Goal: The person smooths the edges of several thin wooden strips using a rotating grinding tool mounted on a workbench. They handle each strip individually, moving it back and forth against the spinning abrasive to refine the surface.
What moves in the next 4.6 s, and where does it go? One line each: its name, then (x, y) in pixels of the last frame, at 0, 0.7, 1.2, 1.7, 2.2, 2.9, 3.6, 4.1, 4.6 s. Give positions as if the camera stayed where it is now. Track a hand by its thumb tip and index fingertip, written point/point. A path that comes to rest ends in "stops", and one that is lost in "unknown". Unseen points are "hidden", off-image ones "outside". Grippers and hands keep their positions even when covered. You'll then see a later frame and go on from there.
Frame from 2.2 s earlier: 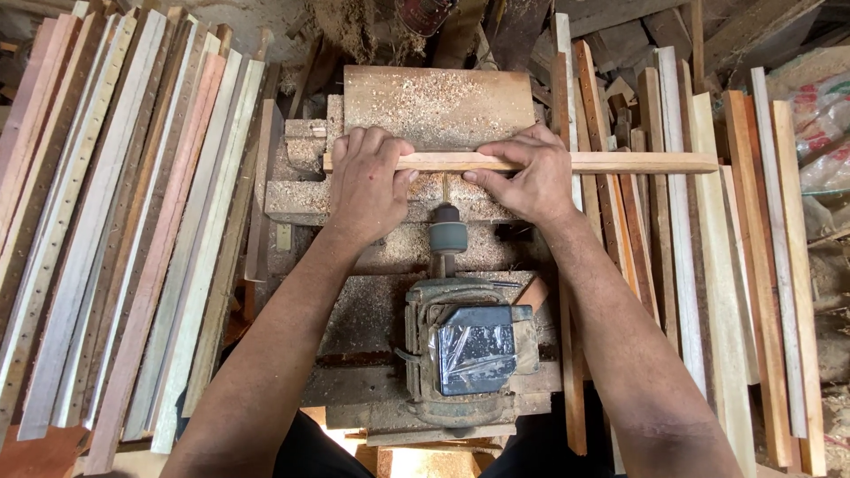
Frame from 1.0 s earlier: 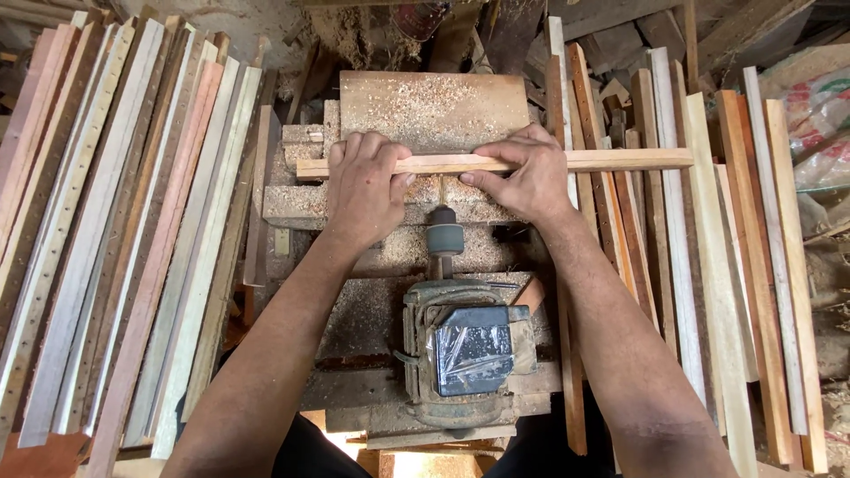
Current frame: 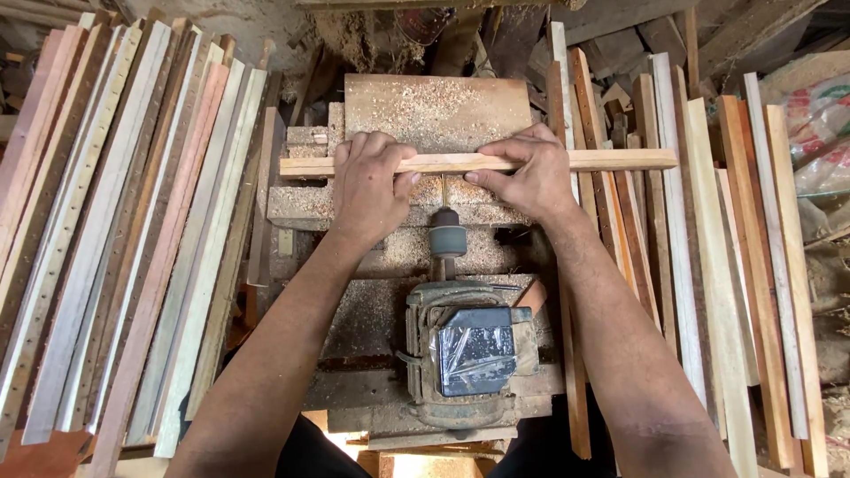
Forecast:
tan wooden strip: (478, 162) (465, 155) (458, 161) (459, 164) (449, 159) (439, 162) (436, 164) (418, 159) (418, 163)

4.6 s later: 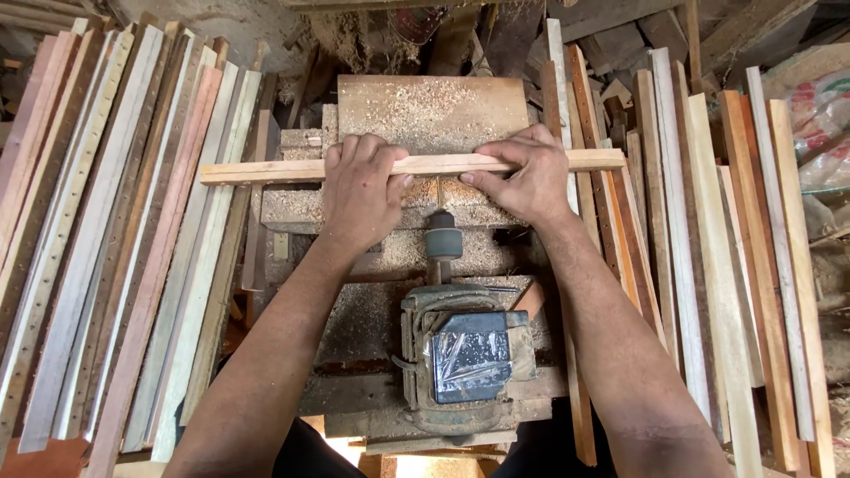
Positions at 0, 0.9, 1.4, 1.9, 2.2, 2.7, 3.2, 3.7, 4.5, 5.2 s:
tan wooden strip: (412, 165) (395, 163) (393, 166) (393, 166) (373, 165) (370, 166) (368, 167) (349, 163) (341, 169) (326, 164)

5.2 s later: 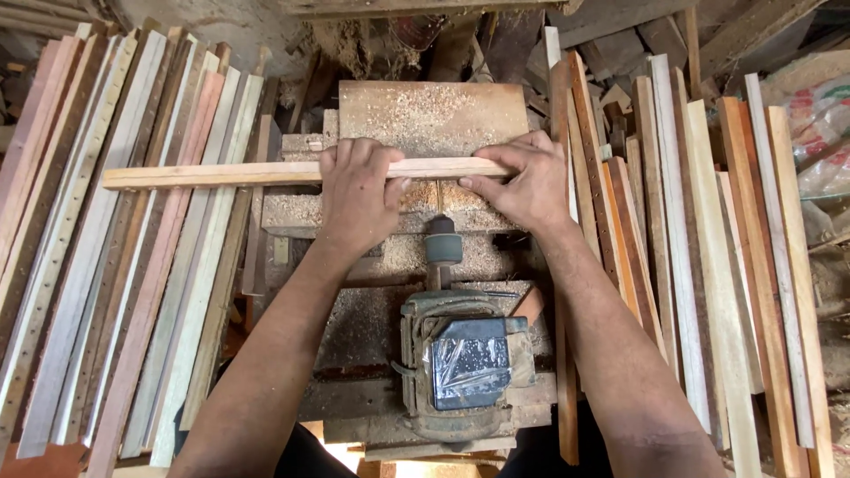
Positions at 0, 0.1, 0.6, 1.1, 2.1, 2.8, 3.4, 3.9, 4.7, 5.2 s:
tan wooden strip: (327, 171) (324, 171) (319, 176) (311, 168) (303, 178) (291, 175) (287, 178) (271, 170) (267, 180) (263, 180)

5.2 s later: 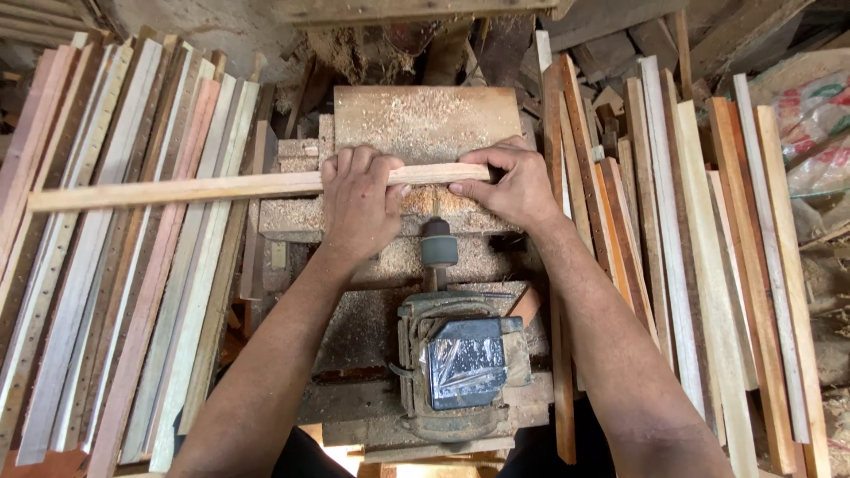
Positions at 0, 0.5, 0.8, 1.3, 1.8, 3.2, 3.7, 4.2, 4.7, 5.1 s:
tan wooden strip: (262, 186) (246, 182) (246, 184) (245, 186) (225, 177) (221, 190) (227, 189) (135, 253) (57, 266) (56, 270)
left hand: (401, 183)/(397, 172) (407, 183)/(406, 168) (407, 183)/(406, 169) (407, 185)/(407, 173) (400, 180)/(405, 162) (406, 190)/(409, 175) (399, 186)/(388, 155) (286, 187)/(266, 160) (115, 300)/(84, 293) (138, 278)/(102, 270)
right hand: (452, 188)/(461, 163) (450, 184)/(456, 160) (450, 184)/(455, 162) (452, 187)/(457, 167) (449, 182)/(448, 159) (449, 188)/(450, 170) (453, 178)/(455, 150) (282, 155)/(310, 177) (131, 145)/(150, 151) (140, 215)/(146, 194)

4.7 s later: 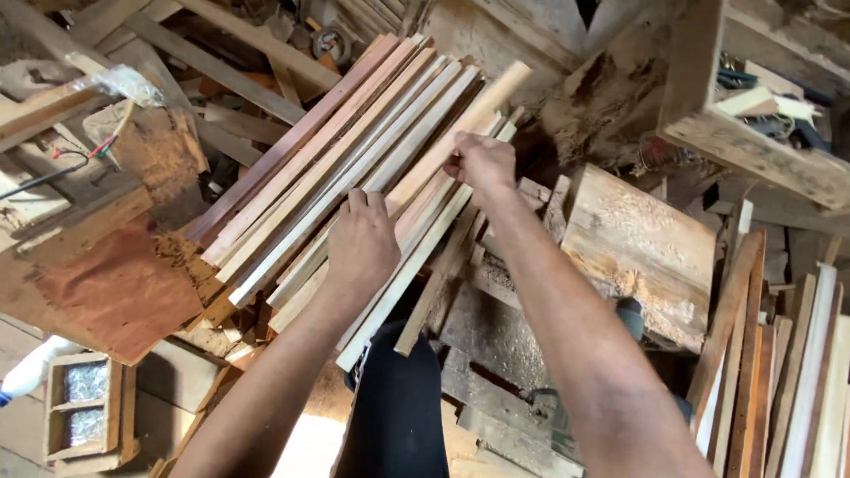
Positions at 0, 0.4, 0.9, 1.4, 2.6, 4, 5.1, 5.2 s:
tan wooden strip: (405, 193) (403, 194) (476, 218) stops
white wooden strip: (807, 378) (807, 378) (807, 378) (818, 416) (730, 302) outside (671, 267) (675, 268)
left hand: (390, 229)/(375, 213) (414, 222)/(398, 204) (697, 318)/(694, 296) (780, 439)/(795, 414) (677, 283)/(680, 270) (736, 284)/(752, 275) (666, 268)/(668, 259) (664, 266)/(664, 253)
right hand: (464, 135)/(463, 143) (435, 181)/(441, 168) (699, 300)/(709, 276) (802, 430)/(806, 424) (742, 326)/(754, 308) (836, 275)/(836, 280) (699, 302)/(709, 285) (697, 302)/(707, 283)

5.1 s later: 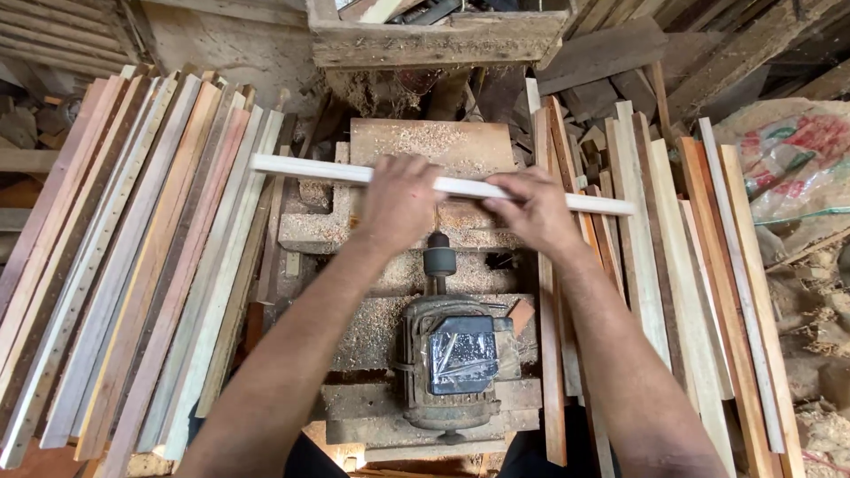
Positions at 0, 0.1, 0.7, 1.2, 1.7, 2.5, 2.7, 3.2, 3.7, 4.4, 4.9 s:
white wooden strip: (445, 186) (450, 186) (510, 191) (556, 197) (581, 197) (579, 201) (579, 199) (566, 199) (565, 200) (553, 199) (551, 197)
left hand: (438, 191)/(440, 180) (435, 189)/(434, 176) (386, 188)/(385, 177) (413, 196)/(417, 189) (420, 199)/(429, 189) (424, 203)/(428, 197) (421, 203)/(427, 195) (415, 200)/(417, 194) stops
right hand: (489, 205)/(488, 185) (487, 207)/(486, 184) (486, 199)/(483, 182) (458, 203)/(459, 183) (462, 201)/(465, 188) (459, 205)/(465, 193) (462, 203)/(465, 191) (460, 201)/(467, 190) stops

